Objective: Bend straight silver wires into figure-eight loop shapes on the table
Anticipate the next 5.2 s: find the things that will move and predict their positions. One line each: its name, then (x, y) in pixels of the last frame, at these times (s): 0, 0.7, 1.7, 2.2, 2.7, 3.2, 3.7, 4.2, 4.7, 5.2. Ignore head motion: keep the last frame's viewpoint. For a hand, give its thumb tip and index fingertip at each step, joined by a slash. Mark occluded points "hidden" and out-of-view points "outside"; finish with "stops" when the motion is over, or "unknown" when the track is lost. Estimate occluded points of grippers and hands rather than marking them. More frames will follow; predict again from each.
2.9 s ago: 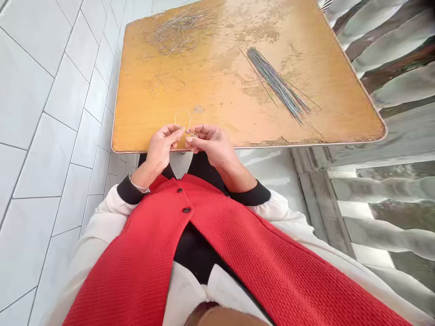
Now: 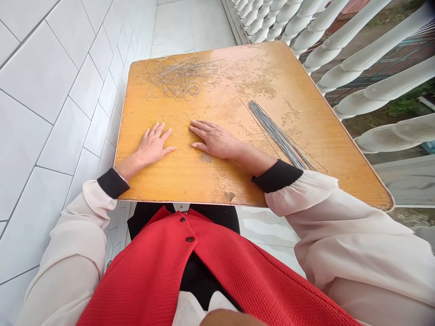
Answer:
left hand: (174, 148)/(170, 130) (162, 151)/(160, 136) (165, 173)/(166, 159) (151, 151)/(155, 143) (159, 136)/(160, 136) stops
right hand: (190, 145)/(187, 127) (268, 133)/(283, 127) (285, 131)/(286, 128) (273, 132)/(270, 128) (171, 134)/(169, 137) (170, 137)/(171, 140) (165, 140)/(168, 140) (164, 137)/(165, 138) stops

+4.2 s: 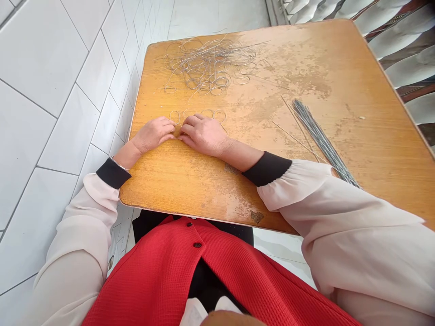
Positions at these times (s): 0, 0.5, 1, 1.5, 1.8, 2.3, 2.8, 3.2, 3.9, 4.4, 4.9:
silver wire figure-eight loop: (181, 124) (182, 123) (180, 124) (181, 123) (179, 124) (181, 122) (182, 123) (188, 123) (184, 121) (185, 121) (191, 122)
right hand: (179, 135)/(179, 136) (178, 136)/(179, 137) (180, 134)/(178, 137) (183, 135)/(177, 138) (185, 137)/(176, 140) (194, 122)/(180, 118) (191, 133)/(193, 135) (195, 134)/(196, 140) (184, 136)/(176, 136) (189, 129)/(181, 127) (204, 131)/(192, 126)

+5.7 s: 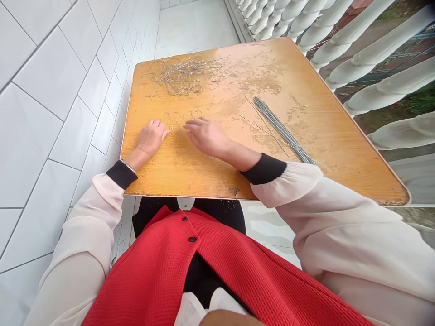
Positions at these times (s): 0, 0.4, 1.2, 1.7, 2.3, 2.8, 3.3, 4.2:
left hand: (167, 132)/(163, 132) (163, 133)/(160, 133) (179, 143)/(179, 128) (189, 142)/(190, 129) (185, 141)/(186, 128) (186, 142)/(186, 129) (187, 144)/(186, 129) (187, 145)/(186, 130)

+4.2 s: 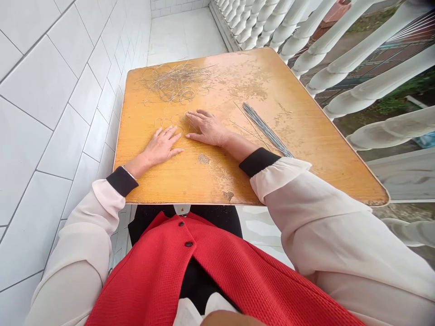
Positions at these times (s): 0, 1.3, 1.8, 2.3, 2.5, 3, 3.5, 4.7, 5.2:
thin silver wire: hidden hidden hidden hidden (287, 116) (175, 146) (177, 127) (179, 137) (177, 138)
left hand: (181, 150)/(180, 134) (178, 138)/(175, 121) (157, 147)/(153, 137) (153, 154)/(152, 145) (151, 152)/(150, 143) (164, 144)/(169, 144) (150, 129)/(158, 131) (172, 127)/(170, 128) (173, 127)/(170, 130)
right hand: (185, 134)/(184, 115) (222, 113)/(219, 106) (250, 133)/(242, 136) (267, 112)/(261, 115) (318, 74)/(307, 84) (172, 155)/(177, 153) (180, 146)/(182, 148) (175, 131)/(180, 131) (175, 137)/(178, 134)

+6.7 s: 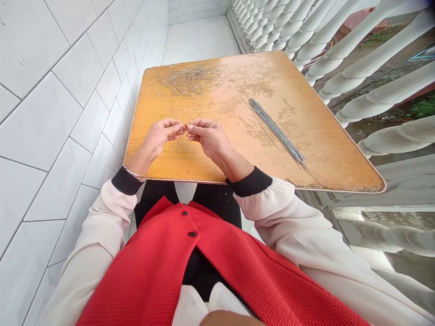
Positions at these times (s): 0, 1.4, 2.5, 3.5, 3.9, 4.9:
thin silver wire: (185, 129) (193, 133) (191, 134) (197, 120) (195, 123) (192, 130)
left hand: (185, 123)/(179, 128) (198, 131)/(193, 136) (191, 135)/(192, 136) (179, 141)/(178, 139) (170, 134)/(170, 134) (180, 129)/(175, 137)
right hand: (182, 126)/(188, 128) (196, 121)/(189, 118) (189, 129)/(189, 130) (192, 119)/(196, 122) (191, 121)/(194, 124) (188, 125)/(188, 128)

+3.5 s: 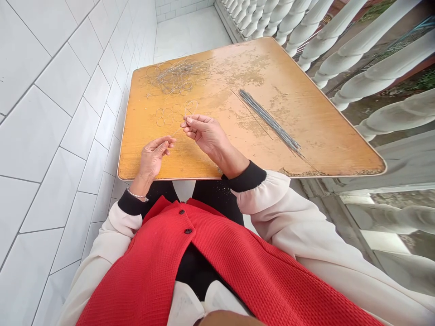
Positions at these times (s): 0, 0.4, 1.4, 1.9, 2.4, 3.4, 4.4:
thin silver wire: (186, 118) (185, 121) (182, 128) (178, 133) stops
left hand: (170, 140)/(170, 139) (161, 134)/(161, 134) (170, 129)/(166, 137) (177, 135)/(175, 139) (173, 139)/(180, 136) (175, 137)/(179, 137) (181, 122)/(175, 129)
right hand: (181, 118)/(185, 120) (180, 120)/(184, 123) (178, 124)/(179, 127) (172, 132)/(175, 136) (172, 133)/(173, 130) (174, 131)/(180, 132) (173, 129)/(178, 134)

